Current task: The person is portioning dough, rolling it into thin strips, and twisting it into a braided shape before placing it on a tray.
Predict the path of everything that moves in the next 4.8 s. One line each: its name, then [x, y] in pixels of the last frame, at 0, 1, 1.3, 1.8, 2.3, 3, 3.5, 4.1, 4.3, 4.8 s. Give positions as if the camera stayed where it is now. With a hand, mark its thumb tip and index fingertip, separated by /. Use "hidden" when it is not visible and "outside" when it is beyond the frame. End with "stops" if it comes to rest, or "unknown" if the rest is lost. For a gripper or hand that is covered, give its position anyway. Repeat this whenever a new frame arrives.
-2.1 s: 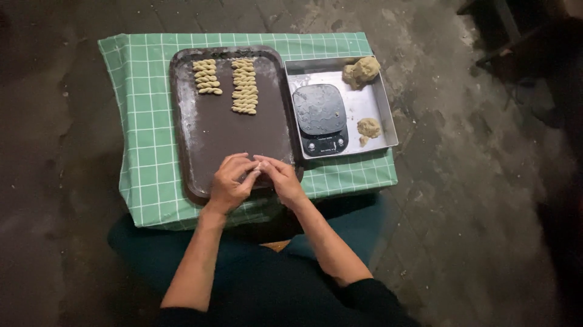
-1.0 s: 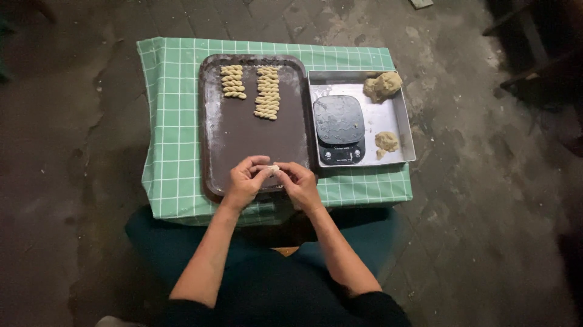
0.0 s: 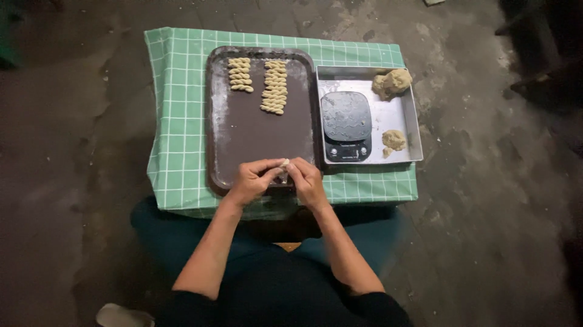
small pale dough piece: [284, 165] [285, 169] [288, 167] [285, 167] [284, 167] [289, 152] [290, 155] [288, 158] stops
left hand: [281, 168]/[285, 159] [284, 173]/[284, 170] [281, 172]/[282, 162] [279, 172]/[286, 161] [283, 173]/[286, 161] [279, 163]/[286, 148] [282, 163]/[288, 147] [282, 163]/[287, 154] stops
right hand: [288, 164]/[282, 171] [286, 167]/[282, 163] [280, 164]/[279, 162] [280, 165]/[281, 163] [283, 163]/[281, 161] [279, 160]/[284, 150] [288, 159]/[286, 151] stops

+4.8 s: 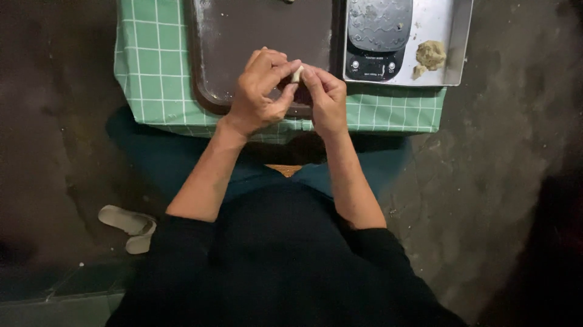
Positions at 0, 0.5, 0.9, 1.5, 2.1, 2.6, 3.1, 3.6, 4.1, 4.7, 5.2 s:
small pale dough piece: [297, 74] [297, 78] [296, 78] [292, 78] [297, 75] [293, 77] [294, 76] [296, 79] [291, 86] [292, 83] [293, 82]
left hand: [292, 82]/[298, 62] [292, 84]/[298, 67] [292, 83]/[298, 65] [291, 77]/[295, 70] [291, 83]/[296, 67] [291, 84]/[294, 66] [291, 85]/[295, 68] [296, 90]/[299, 70] [289, 87]/[296, 82] [288, 86]/[295, 74] [290, 87]/[296, 74]
right hand: [302, 75]/[296, 65] [293, 82]/[296, 65] [295, 79]/[294, 73] [298, 76]/[292, 70] [298, 77]/[296, 74] [293, 76]/[292, 68] [289, 77]/[292, 65] [294, 79]/[292, 70] [290, 89]/[303, 52] [285, 84]/[291, 70] [290, 79]/[291, 72]

